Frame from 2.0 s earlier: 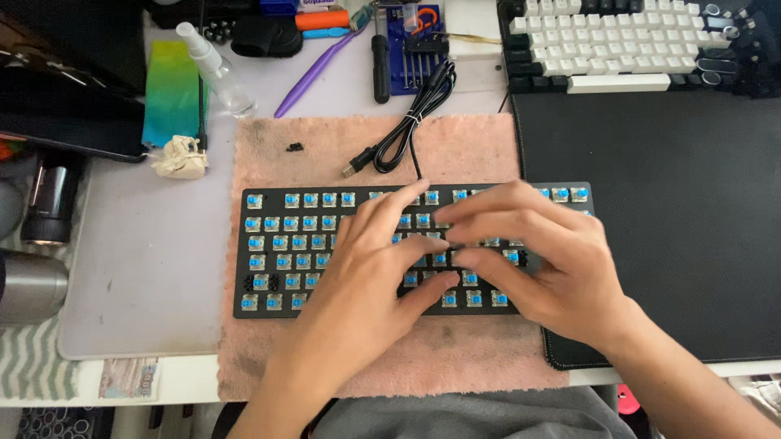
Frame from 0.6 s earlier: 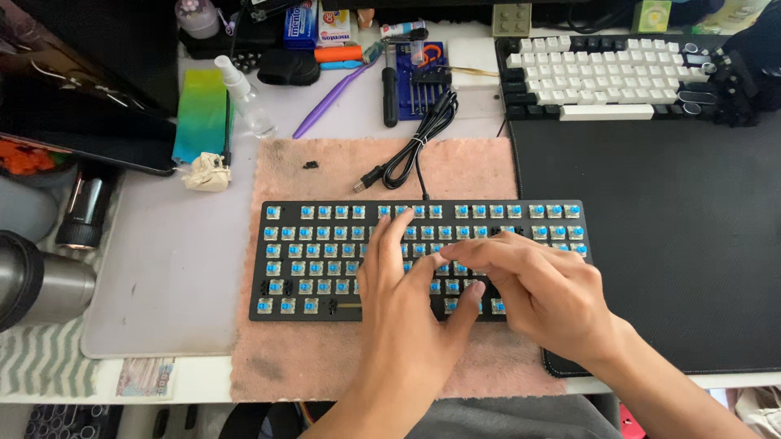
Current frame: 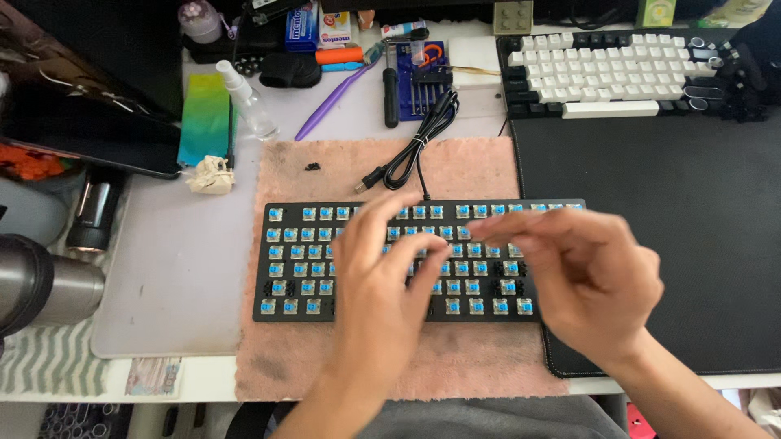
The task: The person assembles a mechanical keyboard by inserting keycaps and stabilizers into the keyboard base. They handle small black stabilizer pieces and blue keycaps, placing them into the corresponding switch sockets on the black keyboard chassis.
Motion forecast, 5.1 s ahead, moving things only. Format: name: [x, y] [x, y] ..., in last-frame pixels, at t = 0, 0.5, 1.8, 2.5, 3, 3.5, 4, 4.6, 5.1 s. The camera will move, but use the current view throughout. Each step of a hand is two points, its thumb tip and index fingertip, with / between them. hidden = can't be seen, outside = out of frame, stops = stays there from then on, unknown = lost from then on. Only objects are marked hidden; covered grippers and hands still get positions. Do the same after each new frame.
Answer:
small silver precision screwdriver: [478, 237] [617, 169] [609, 217] [591, 221] [603, 225] [600, 222] [585, 225] [601, 213] [590, 224]
left hand: [449, 252]/[441, 249] [307, 172]/[314, 157] [294, 271]/[284, 272] [292, 279]/[278, 272] [293, 279]/[283, 268] [312, 286]/[303, 271] [488, 286]/[481, 266] [553, 256]/[547, 237] [564, 260]/[555, 238]
right hand: [527, 239]/[538, 228] [639, 157]/[658, 130] [591, 220]/[624, 211] [579, 221]/[610, 212] [594, 226]/[611, 220] [590, 224]/[597, 227] [594, 221]/[567, 232] [601, 199]/[596, 151] [588, 212]/[583, 186]

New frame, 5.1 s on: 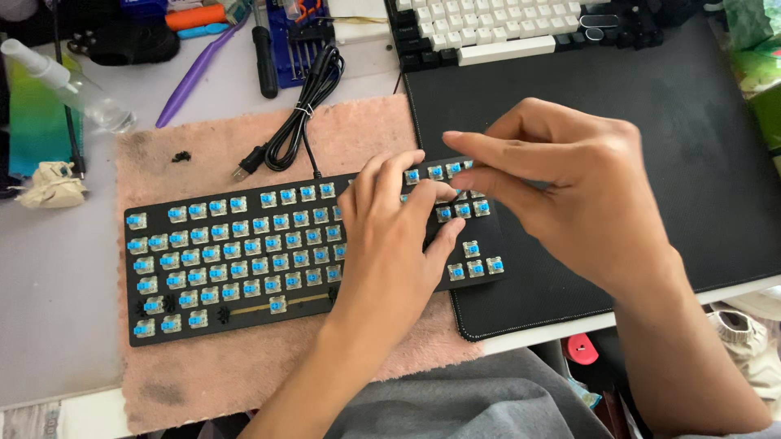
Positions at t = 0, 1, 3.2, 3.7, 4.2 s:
small silver precision screwdriver: [461, 185] [466, 201] hidden hidden [586, 232]
left hand: [460, 224]/[447, 201] [465, 219]/[454, 208] [104, 366]/[45, 347] [139, 348]/[125, 333] [134, 346]/[151, 317]
right hand: [458, 172]/[447, 143] [487, 201]/[445, 173] unknown

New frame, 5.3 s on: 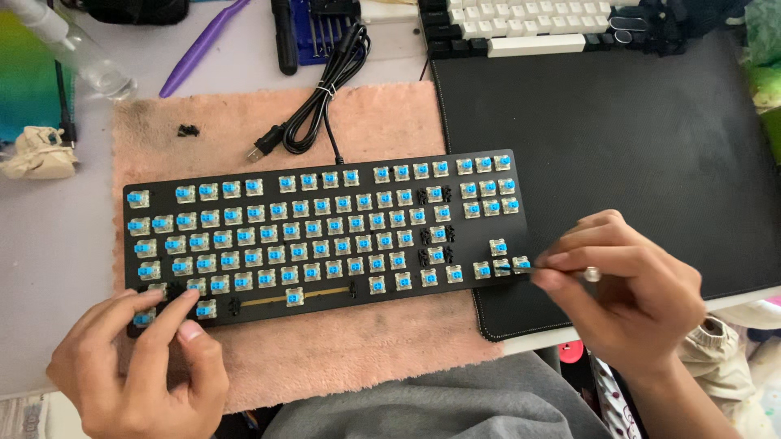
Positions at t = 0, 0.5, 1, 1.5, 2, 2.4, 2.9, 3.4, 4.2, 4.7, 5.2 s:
small silver precision screwdriver: [552, 271] [535, 281] [516, 280] [518, 272] [518, 266] [524, 263] [544, 266] [536, 280] [568, 263] [595, 243] [546, 261]
crumpled beige tissue: [39, 154] [39, 154] [39, 154] [39, 154] [39, 154] [39, 154] [39, 154] [39, 154] [39, 154] [39, 154] outside
left hand: [175, 315]/[190, 291] [165, 328]/[184, 303] [158, 331]/[166, 302] [176, 315]/[182, 295] [171, 324]/[160, 295] [170, 321]/[172, 295] [389, 330]/[384, 308] [493, 285]/[491, 273] [497, 266]/[488, 257] [182, 146]/[180, 142] [112, 148]/[131, 146]
right hand: [533, 268]/[560, 269] [520, 285]/[546, 276] [513, 277]/[512, 288] [526, 270]/[537, 239] [541, 257]/[545, 244] [536, 257]/[551, 250] [556, 261]/[563, 234] [563, 274]/[543, 261] [608, 258]/[603, 247] [627, 243]/[650, 221] [563, 264]/[584, 238]

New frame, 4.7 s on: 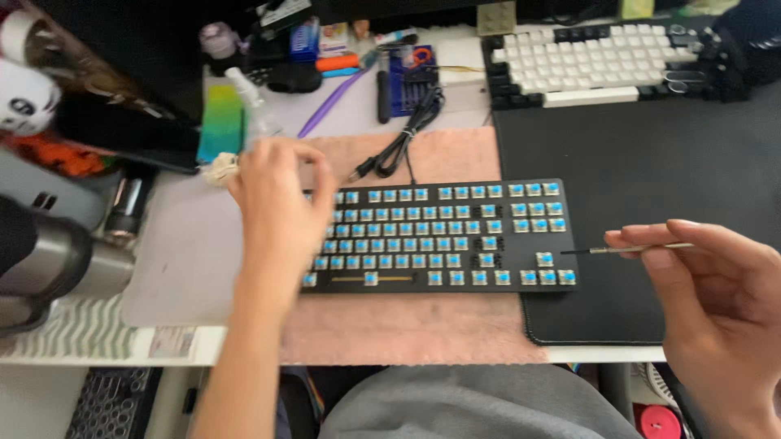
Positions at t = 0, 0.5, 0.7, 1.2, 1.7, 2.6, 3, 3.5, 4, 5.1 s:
small silver precision screwdriver: [628, 249] [582, 261] [546, 264] [491, 279] [479, 280] [455, 264] [522, 242] [511, 252] [511, 262] [440, 276]
crumpled beige tissue: [221, 171] [206, 172] [214, 195] stops
left hand: [319, 164]/[318, 163] [274, 168]/[284, 168] [247, 239]/[257, 233] [250, 298]/[260, 278] [256, 306]/[271, 272] [261, 303]/[276, 259] [260, 302]/[279, 264] [278, 267]/[271, 268] [289, 268]/[280, 273] [377, 289]/[382, 276]
right hand: [659, 250]/[676, 229] [598, 265]/[612, 239] [557, 265]/[564, 233] [498, 282]/[500, 252] [487, 284]/[488, 254] [446, 265]/[463, 248] [518, 244]/[540, 229] [503, 260]/[525, 240] [505, 269]/[523, 253] [433, 285]/[439, 263]

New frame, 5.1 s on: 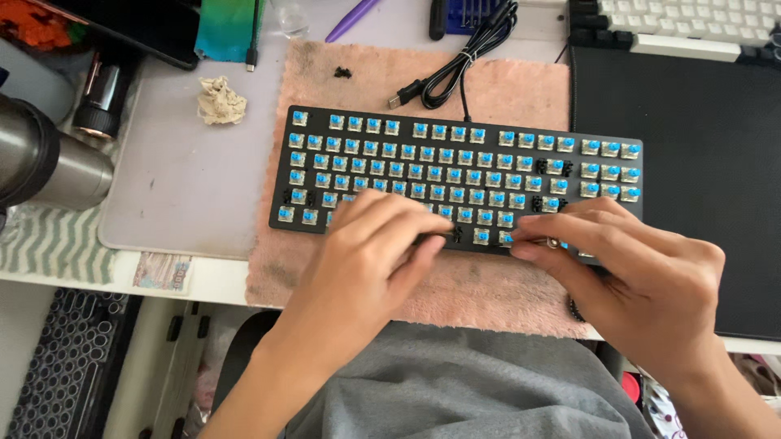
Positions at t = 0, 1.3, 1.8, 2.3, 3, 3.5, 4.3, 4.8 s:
small silver precision screwdriver: [527, 241] [522, 231] [522, 241] [656, 233] [618, 222] [504, 217] [424, 223] [426, 219]
left hand: [444, 247]/[447, 231] [493, 269]/[488, 234] [500, 249]/[490, 243] [480, 242]/[464, 258] [344, 57]/[333, 55] [306, 97]/[323, 84] [393, 236]/[404, 213] [424, 232]/[430, 232]
right hand: [514, 250]/[530, 226] [536, 227]/[518, 216] [516, 266]/[515, 231] [645, 241]/[657, 187] [633, 239]/[640, 198] [506, 217]/[511, 198] [424, 222]/[430, 206] [427, 210]/[419, 202]

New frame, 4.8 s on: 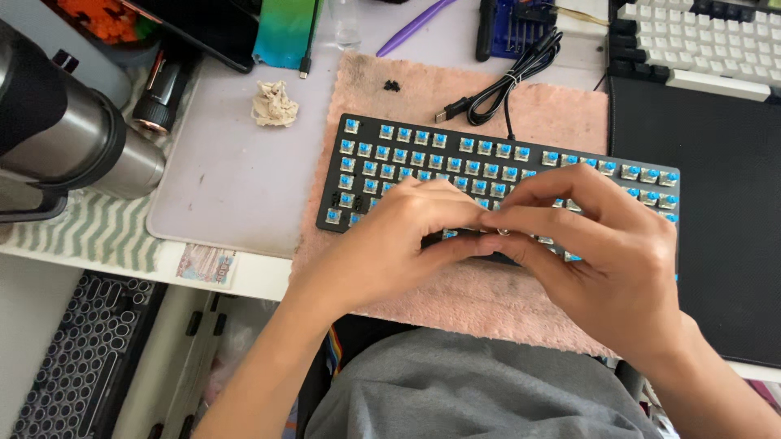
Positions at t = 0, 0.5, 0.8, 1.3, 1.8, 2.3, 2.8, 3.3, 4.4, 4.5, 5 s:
small silver precision screwdriver: [495, 233] [493, 237] [491, 235] [504, 236] [606, 219] [583, 221] [435, 227] [435, 224] [426, 235] [430, 236] [420, 237]
left hand: [493, 245]/[494, 246] [498, 243]/[465, 233] [474, 261]/[460, 245] [470, 253]/[464, 250] [434, 128]/[428, 123] [376, 76]/[394, 69] [316, 180]/[337, 165] [288, 181]/[310, 167] [445, 249]/[407, 233] [449, 265]/[432, 213] [423, 246]/[435, 229]
right hand: [496, 224]/[490, 216] [471, 255]/[470, 212] [506, 232]/[484, 195] [515, 238]/[485, 199] [613, 227]/[606, 174] [582, 235]/[586, 189] [431, 230]/[444, 216] [430, 228]/[440, 208] [415, 248]/[410, 219] [417, 245]/[410, 225] [417, 245]/[398, 220]

